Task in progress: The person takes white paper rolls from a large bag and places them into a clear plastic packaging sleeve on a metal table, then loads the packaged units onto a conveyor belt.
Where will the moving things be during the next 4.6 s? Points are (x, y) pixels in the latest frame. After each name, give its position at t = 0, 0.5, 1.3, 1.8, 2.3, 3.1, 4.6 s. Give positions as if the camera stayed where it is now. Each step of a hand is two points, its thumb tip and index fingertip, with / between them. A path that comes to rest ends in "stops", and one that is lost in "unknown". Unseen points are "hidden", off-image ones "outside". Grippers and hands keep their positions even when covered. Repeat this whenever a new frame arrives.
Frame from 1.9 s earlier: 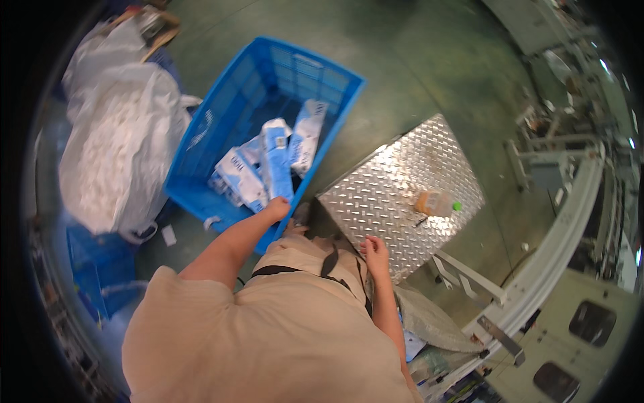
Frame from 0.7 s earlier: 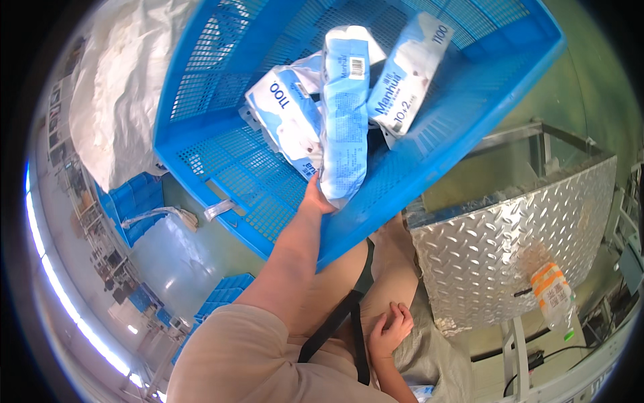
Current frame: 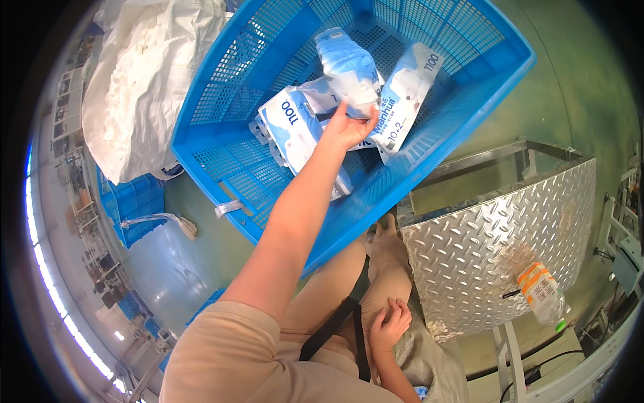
blue and white plastic paper-roll package: (348, 71) (324, 50) hidden (475, 295) (466, 294) (495, 318) (475, 319)
left hand: (355, 96)/(372, 106) (278, 46)/(272, 41) outside (439, 228)/(452, 231) (467, 209)/(449, 206) (500, 215)/(480, 215) (419, 314)/(422, 311)
right hand: (384, 313)/(393, 302) (382, 314)/(391, 304) (453, 381)/(451, 353) (517, 318)/(522, 315) (515, 299)/(511, 298) (486, 349)/(495, 330) (501, 319)/(505, 313)

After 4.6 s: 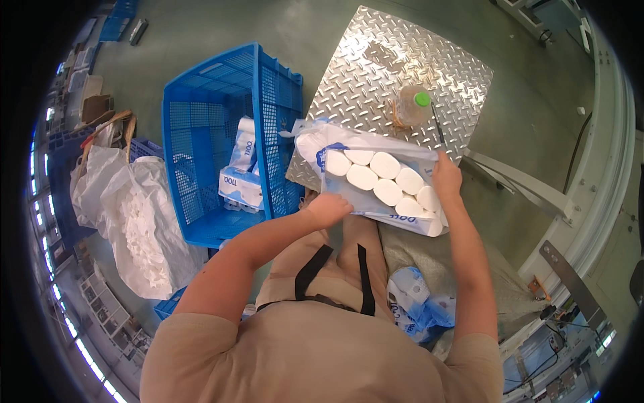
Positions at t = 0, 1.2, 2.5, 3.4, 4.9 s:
blue and white plastic paper-roll package: (374, 179) (388, 185) (388, 185) (388, 185) (397, 206)
pair of white paper rolls: (373, 171) (367, 173) (542, 313) hidden hidden
pair of white paper rolls: (347, 158) (348, 160) (370, 156) (498, 316) (473, 381)
left hand: (341, 212)/(346, 210) (338, 177)/(356, 138) (344, 171)/(379, 130) (472, 351)/(534, 278) (360, 169)/(375, 157)
right hand: (437, 163)/(437, 155) (369, 194)/(364, 171) (546, 344)/(539, 329) (484, 366)/(528, 340) (476, 397)/(470, 388)

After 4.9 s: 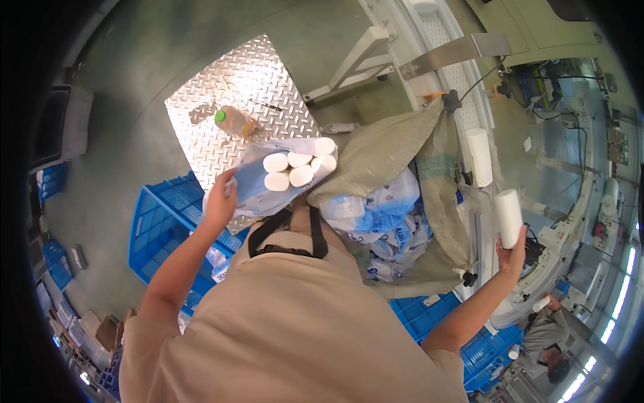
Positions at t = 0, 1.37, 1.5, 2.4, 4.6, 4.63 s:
blue and white plastic paper-roll package: (277, 178) (264, 186) stops
pair of white paper rolls: (300, 167) (286, 180) (280, 172) (489, 79) hidden hidden
white paper roll: (277, 181) (251, 178) (245, 174) (266, 180) (534, 256) (537, 253)
left hand: (233, 186)/(234, 171) (267, 186)/(253, 172) (258, 177)/(241, 172) (260, 180)/(249, 176) (528, 248)/(527, 208) (538, 241)/(533, 207)
right hand: (524, 226)/(513, 225) (303, 192)/(289, 177) (294, 193)/(287, 166) (501, 89)/(489, 107) (527, 273)/(536, 240) (532, 274)/(537, 244)

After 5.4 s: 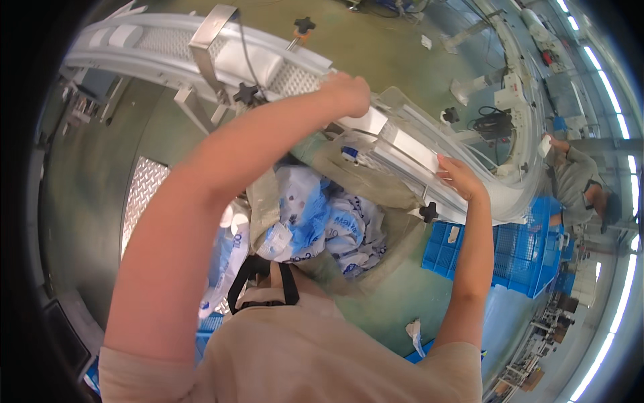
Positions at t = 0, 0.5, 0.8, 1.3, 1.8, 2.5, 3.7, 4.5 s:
blue and white plastic paper-roll package: (225, 257) (225, 257) (225, 259) (215, 257) (216, 258) (198, 258) stops
pair of white paper rolls: hidden (201, 298) (201, 298) (200, 292) (204, 289) (339, 66) (456, 140) (431, 157)
white paper roll: hidden (220, 236) (220, 236) (220, 236) (220, 236) (220, 236) (229, 232) (236, 226)
left hand: (362, 102)/(357, 85) (216, 293)/(210, 285) (207, 297)/(198, 305) (198, 298)/(200, 298) (201, 298)/(202, 297) (225, 253)/(215, 239) (233, 241)/(220, 219) (237, 234)/(217, 211)
right hand: (444, 156)/(442, 164) (217, 252)/(214, 251) (218, 289)/(198, 282) (209, 287)/(188, 289) (217, 286)/(201, 294) (361, 65)/(372, 59) (474, 143)/(479, 147) (444, 152)/(444, 156)

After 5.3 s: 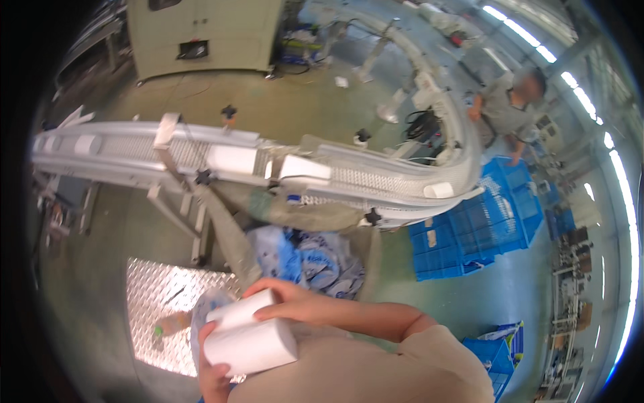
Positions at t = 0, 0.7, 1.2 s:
white paper roll: (241, 310) (380, 183) (314, 175)
white paper roll: (252, 348) (219, 302) (267, 277)
left hand: (225, 368)/(211, 323) (195, 311)/(196, 297) (237, 296)/(228, 267)
right hand: (256, 317)/(245, 298) (393, 168)/(403, 166) (290, 258)/(282, 224)

